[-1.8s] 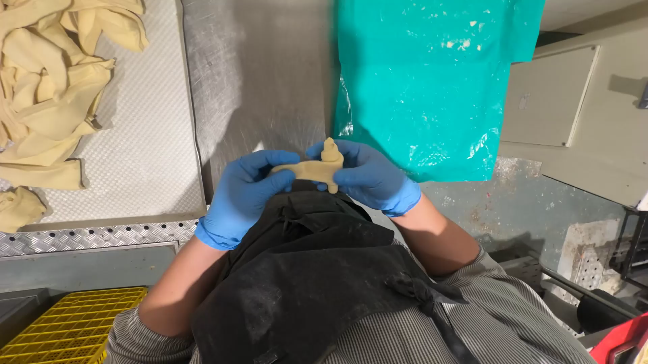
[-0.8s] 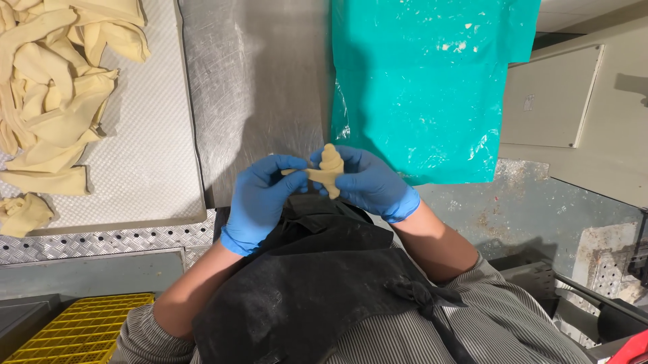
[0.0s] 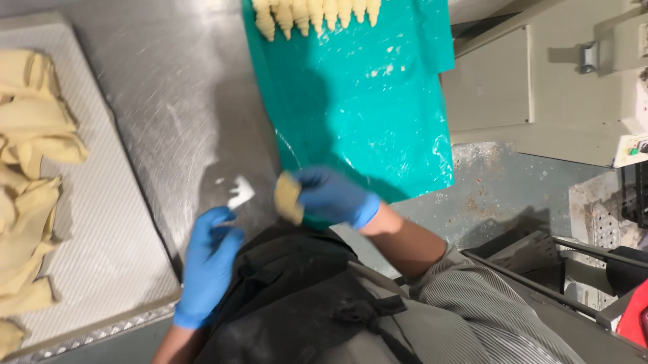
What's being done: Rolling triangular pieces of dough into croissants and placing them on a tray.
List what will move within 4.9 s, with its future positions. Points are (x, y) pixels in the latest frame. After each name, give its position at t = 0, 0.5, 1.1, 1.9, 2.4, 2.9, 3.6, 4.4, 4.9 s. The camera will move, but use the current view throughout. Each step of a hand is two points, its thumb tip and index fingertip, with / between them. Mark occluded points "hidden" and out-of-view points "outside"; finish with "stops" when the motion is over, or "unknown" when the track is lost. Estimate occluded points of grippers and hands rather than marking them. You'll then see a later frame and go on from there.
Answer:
pale dough croissant: (289, 197) outside outside hidden hidden hidden hidden hidden hidden
pale croissant dough triangle: hidden hidden hidden (138, 264) (142, 276) (180, 248) (215, 172) (239, 200) (235, 196)
pale croissant dough triangle: hidden hidden hidden (134, 270) (132, 282) (132, 275) (98, 272) stops
pale croissant dough triangle: hidden hidden hidden (134, 270) (132, 282) (132, 275) (98, 272) stops
left hand: (236, 234)/(230, 212) (195, 252)/(201, 241) (47, 258)/outside (134, 277)/(133, 264) (156, 296)/(146, 270) (130, 281)/(134, 265) (162, 262)/(134, 245) (252, 240)/(250, 227) (268, 258)/(254, 223)
right hand: (299, 201)/(280, 185) outside (348, 93)/(349, 78) (174, 306)/(148, 279) (162, 303)/(151, 269) (205, 242)/(196, 236) (235, 203)/(227, 202) (263, 233)/(248, 228) (235, 198)/(242, 191)

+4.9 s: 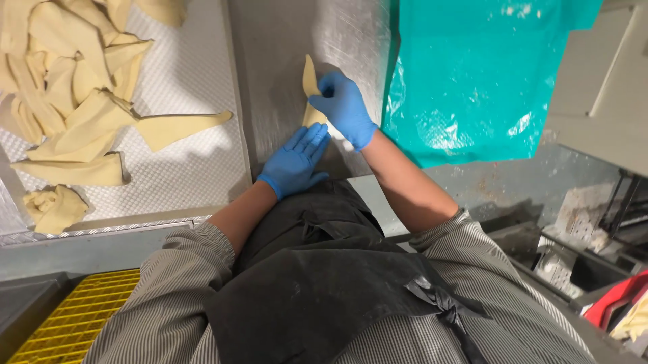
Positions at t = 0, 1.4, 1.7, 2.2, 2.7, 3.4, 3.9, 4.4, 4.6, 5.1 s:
pale croissant dough triangle: (312, 97) (317, 99) (319, 90) (316, 92) (305, 78) (290, 198) (345, 186) (420, 162) (434, 154) (428, 153)
left hand: (325, 174)/(323, 133) (303, 145)/(304, 137) (312, 150)/(314, 119) (304, 133)/(301, 96) (271, 155)/(250, 123) (269, 187)/(279, 172) (280, 174)/(288, 161) (364, 160)/(369, 146) (357, 151)/(359, 140) (368, 149)/(371, 130)
right hand: (311, 100)/(319, 95) (326, 154)/(321, 136) (317, 149)/(322, 118) (315, 143)/(319, 109) (307, 104)/(303, 80) (319, 189)/(307, 153) (355, 183)/(339, 145) (408, 163)/(382, 133) (419, 153)/(393, 125) (405, 154)/(378, 127)

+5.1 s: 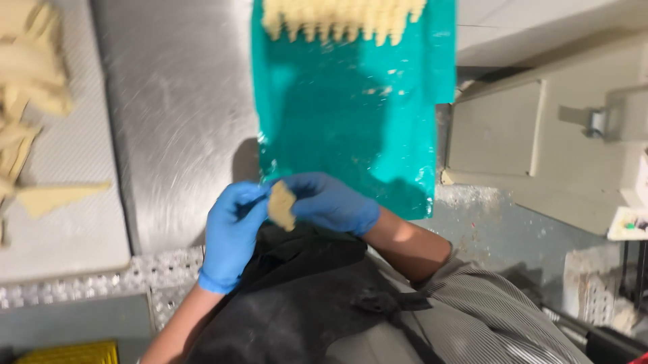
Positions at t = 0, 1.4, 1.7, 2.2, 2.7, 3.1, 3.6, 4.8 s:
pale croissant dough triangle: (282, 205) (373, 18) (373, 18) hidden hidden hidden hidden hidden
pale croissant dough triangle: (53, 197) (53, 197) outside (58, 198) (134, 192) (148, 205) (144, 207) (184, 198)
pale croissant dough triangle: (53, 197) (53, 197) outside outside (41, 198) (104, 208) (109, 213) (56, 199)
left hand: (268, 205)/(271, 189) (32, 203)/(15, 206) (77, 195)/(59, 201) (140, 204)/(129, 180) (175, 220)/(169, 186) (174, 213)/(181, 190) (177, 226)/(167, 193) (213, 198)/(222, 185)
right hand: (295, 208)/(275, 186) (338, 149)/(338, 139) (304, 171)/(302, 159) (164, 219)/(157, 192) (184, 219)/(184, 197) (199, 219)/(192, 202) (195, 219)/(189, 209) (235, 205)/(232, 197)

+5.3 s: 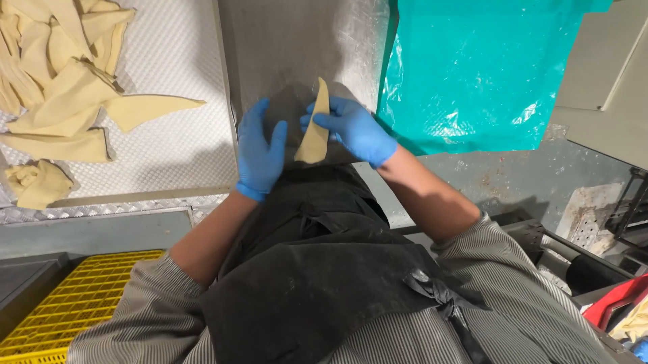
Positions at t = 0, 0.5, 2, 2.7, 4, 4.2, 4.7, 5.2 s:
pale croissant dough triangle: (316, 131) (310, 94) (313, 81) (317, 80) (357, 174) (366, 175) (350, 173) (351, 169)
left hand: (281, 122)/(265, 99) (322, 177)/(327, 137) (310, 138)/(308, 106) (289, 140)/(273, 101) (303, 176)/(314, 159) (299, 170)/(306, 154) (302, 168)/(310, 153) (302, 172)/(307, 161)
right hand: (318, 111)/(307, 102) (301, 49)/(296, 51) (311, 147)/(317, 114) (311, 143)/(309, 111) (365, 184)/(358, 144) (377, 186)/(368, 148) (355, 186)/(342, 147) (360, 181)/(349, 143)

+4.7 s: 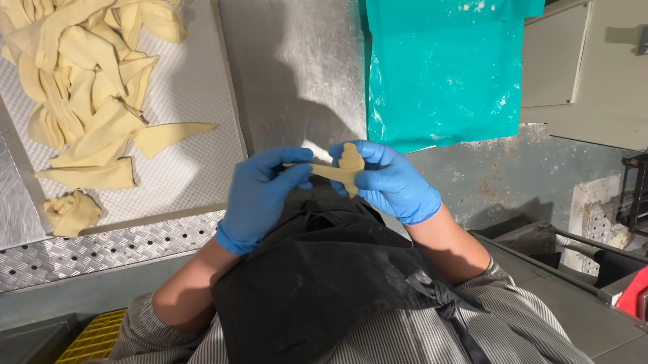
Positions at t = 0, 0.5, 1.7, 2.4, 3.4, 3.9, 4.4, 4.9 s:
pale croissant dough triangle: (346, 171) (350, 166) outside outside stops
pale croissant dough triangle: (167, 135) (167, 135) (167, 135) (167, 135) (247, 148) (303, 151) (293, 127) (291, 123)
left hand: (305, 171)/(310, 158) (305, 174)/(309, 165) (307, 153)/(304, 143) (190, 151)/(180, 144) (241, 157)/(232, 140) (298, 177)/(291, 158) (322, 201)/(318, 162) (320, 198)/(314, 157)
right hand: (353, 183)/(337, 151) (357, 178)/(342, 146) outside outside (274, 142)/(258, 150) (306, 137)/(299, 129) (286, 103)/(285, 99) (289, 52)/(286, 46)

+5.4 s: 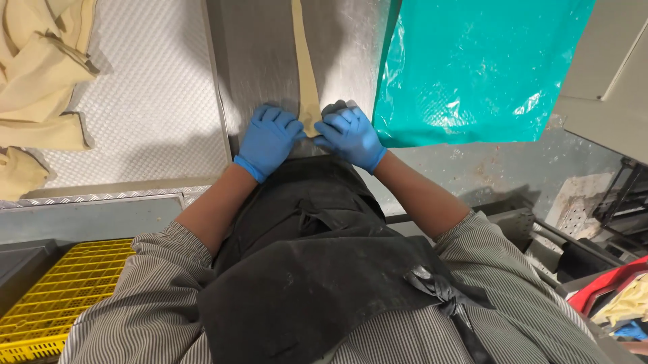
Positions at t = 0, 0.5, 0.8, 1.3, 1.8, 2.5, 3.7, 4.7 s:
pale croissant dough triangle: (308, 91) (310, 73) (309, 77) (303, 62) (319, 117) (377, 143) (402, 108) (382, 106)
left hand: (297, 134)/(297, 126) (307, 143)/(310, 112) (308, 146)/(310, 112) (272, 140)/(251, 100) (296, 133)/(306, 112) (334, 151)/(345, 136) (356, 111)/(367, 87) (364, 104)/(370, 88)
right hand: (317, 141)/(317, 126) (313, 143)/(316, 110) (316, 148)/(319, 112) (305, 105)/(301, 75) (335, 114)/(322, 90) (403, 159)/(387, 118) (423, 115)/(393, 85) (408, 116)/(383, 82)

